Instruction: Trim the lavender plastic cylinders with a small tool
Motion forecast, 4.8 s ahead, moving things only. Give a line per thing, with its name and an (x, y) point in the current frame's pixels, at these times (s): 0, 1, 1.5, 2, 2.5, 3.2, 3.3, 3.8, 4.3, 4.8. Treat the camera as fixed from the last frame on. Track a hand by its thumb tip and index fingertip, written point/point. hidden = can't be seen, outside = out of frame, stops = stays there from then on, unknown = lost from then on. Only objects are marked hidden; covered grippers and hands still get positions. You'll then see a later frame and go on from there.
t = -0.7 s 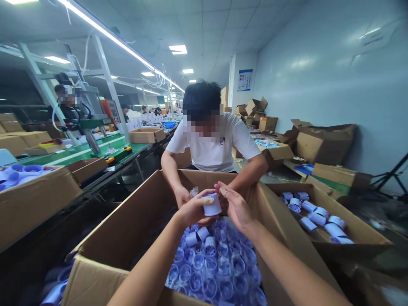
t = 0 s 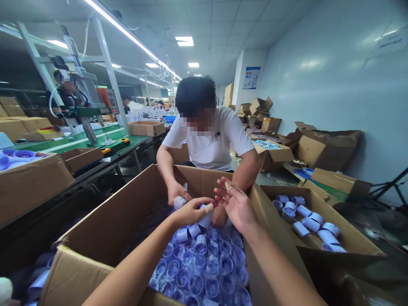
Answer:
lavender plastic cylinder: (205, 216) (205, 213) (193, 192) (196, 196) (197, 196) (197, 197) (197, 198) (198, 199) (199, 199) (202, 204)
small part with red wires: (216, 201) (214, 195) (215, 202) (202, 209) (201, 211) (203, 211) (202, 211) (207, 206) (201, 215) (205, 212)
left hand: (215, 207)/(217, 206) (211, 206)/(213, 199) (198, 201)/(196, 184) (198, 211)/(201, 190) (199, 209)/(200, 190) (203, 211)/(201, 191) (203, 211)/(201, 190) (201, 210)/(202, 193) (199, 213)/(202, 194) (204, 220)/(207, 199)
right hand: (228, 185)/(223, 180) (212, 198)/(207, 192) (215, 205)/(212, 199) (206, 212)/(200, 210) (204, 215)/(198, 214) (204, 214)/(200, 212) (204, 214)/(200, 211) (206, 208)/(202, 205) (201, 215)/(197, 214) (200, 216)/(198, 211)

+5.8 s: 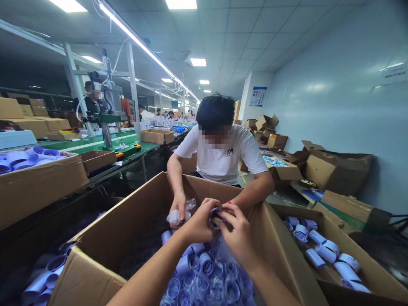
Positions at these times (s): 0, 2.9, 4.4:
left hand: (216, 230)/(221, 211) (214, 239)/(221, 238) (209, 249)/(207, 253)
right hand: (221, 220)/(213, 213) (202, 257)/(203, 238) (201, 230)/(204, 232)

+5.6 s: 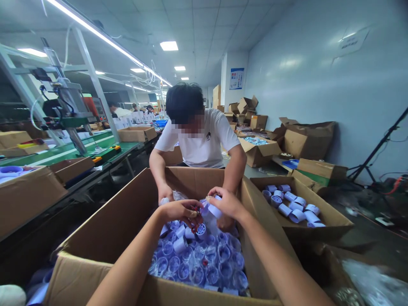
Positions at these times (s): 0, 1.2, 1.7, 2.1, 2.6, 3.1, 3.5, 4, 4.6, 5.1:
lavender plastic cylinder: (215, 207) (210, 210) (209, 204) (210, 201) (206, 208) (203, 202) (195, 194) (194, 193) (190, 190) (191, 189)
small part with red wires: (196, 218) (201, 202) (206, 193) (206, 192) (212, 191) (211, 194) (205, 199) (206, 207) (209, 207) (203, 214)
left hand: (200, 217)/(203, 210) (201, 189)/(208, 208) (200, 186)/(205, 203) unknown
right hand: (208, 198)/(208, 198) (201, 198)/(199, 196) (203, 192)/(202, 193) (206, 189)/(205, 190) (215, 182)/(214, 183) (210, 189)/(211, 190) (210, 197)/(203, 194) (209, 205)/(203, 203) (217, 211)/(209, 210) (203, 218)/(200, 218)

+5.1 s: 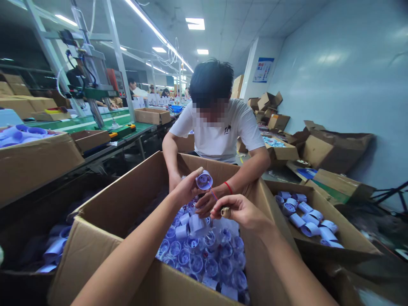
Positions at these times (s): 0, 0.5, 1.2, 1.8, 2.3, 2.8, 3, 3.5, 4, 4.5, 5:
lavender plastic cylinder: (204, 180) (208, 184) (211, 184) (215, 185) (216, 184) (215, 184) (216, 185) (215, 190) (218, 192) (219, 194) (220, 197)
small part with red wires: (219, 209) (214, 211) (217, 194) (217, 190) (215, 193) hidden hidden hidden hidden hidden hidden
left hand: (203, 168)/(206, 177) (210, 170)/(210, 181) (212, 173)/(212, 175) (219, 175)/(217, 181) (216, 175)/(218, 174) (215, 177)/(217, 171) (218, 177)/(219, 174) (220, 179)/(216, 185) unknown
right hand: (219, 214)/(214, 213) (214, 214)/(211, 213) (215, 196)/(217, 190) (222, 193)/(214, 189) (219, 194)/(212, 188) (219, 194)/(215, 188) (219, 193)/(217, 188) (223, 192)/(217, 191) (220, 192)/(218, 181) (221, 195)/(217, 183) (223, 196)/(218, 187)

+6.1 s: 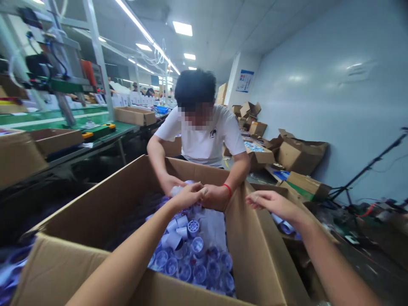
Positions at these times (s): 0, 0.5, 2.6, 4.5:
left hand: (209, 191)/(205, 196) (197, 190)/(195, 196) (201, 198)/(198, 204) (205, 189)/(208, 196)
right hand: (248, 202)/(245, 206) (189, 260)/(179, 243) (191, 242)/(194, 245) (203, 176)/(204, 184)

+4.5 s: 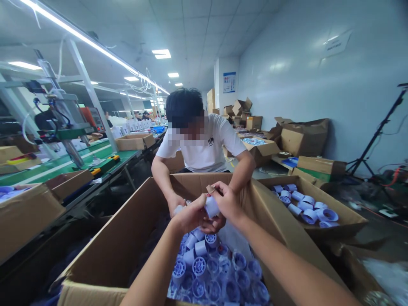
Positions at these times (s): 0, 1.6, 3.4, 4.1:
lavender plastic cylinder: (212, 207) (208, 219) hidden (199, 194)
right hand: (206, 185)/(210, 192) (204, 204)/(206, 202) (215, 201)/(211, 200) (215, 199)/(211, 202)

